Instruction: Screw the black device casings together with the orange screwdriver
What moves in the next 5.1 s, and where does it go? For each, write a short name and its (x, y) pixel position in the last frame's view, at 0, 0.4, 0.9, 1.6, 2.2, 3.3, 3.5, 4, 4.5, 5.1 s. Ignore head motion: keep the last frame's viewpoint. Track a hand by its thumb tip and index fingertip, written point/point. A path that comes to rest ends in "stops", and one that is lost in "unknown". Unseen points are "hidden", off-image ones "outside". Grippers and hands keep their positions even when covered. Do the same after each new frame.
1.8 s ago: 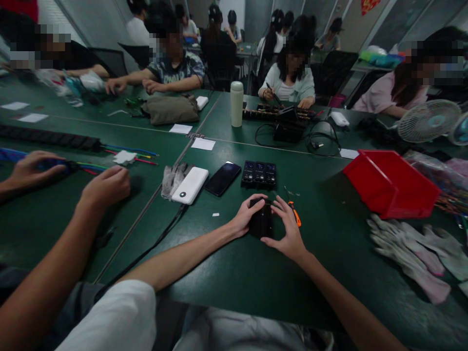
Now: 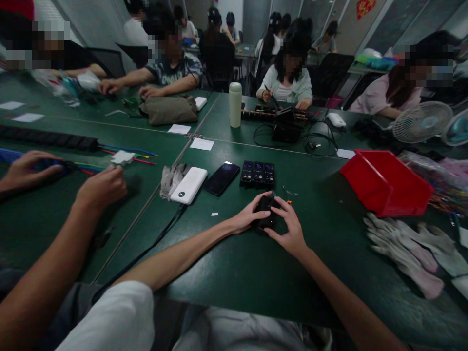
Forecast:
black device casing: (265, 213) (261, 213) (258, 211) stops
left hand: (270, 214)/(272, 193) (270, 213)/(265, 197) (263, 206)/(265, 195) stops
right hand: (268, 227)/(271, 208) (277, 219)/(274, 206) (292, 212)/(294, 209) (290, 205)/(293, 198) (295, 201)/(300, 197) (296, 203)/(300, 198) (296, 203)/(301, 196) (296, 202)/(301, 198) stops

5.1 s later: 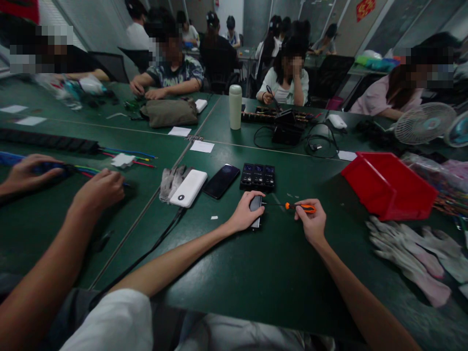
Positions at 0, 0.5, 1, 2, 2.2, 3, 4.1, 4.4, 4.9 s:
right hand: (297, 207)/(302, 204) (297, 208)/(303, 205) (297, 208)/(302, 205) (299, 208)/(302, 204) (298, 208)/(300, 205) (297, 207)/(297, 208) (295, 207)/(296, 212) (295, 210)/(299, 204) (295, 208)/(295, 209)

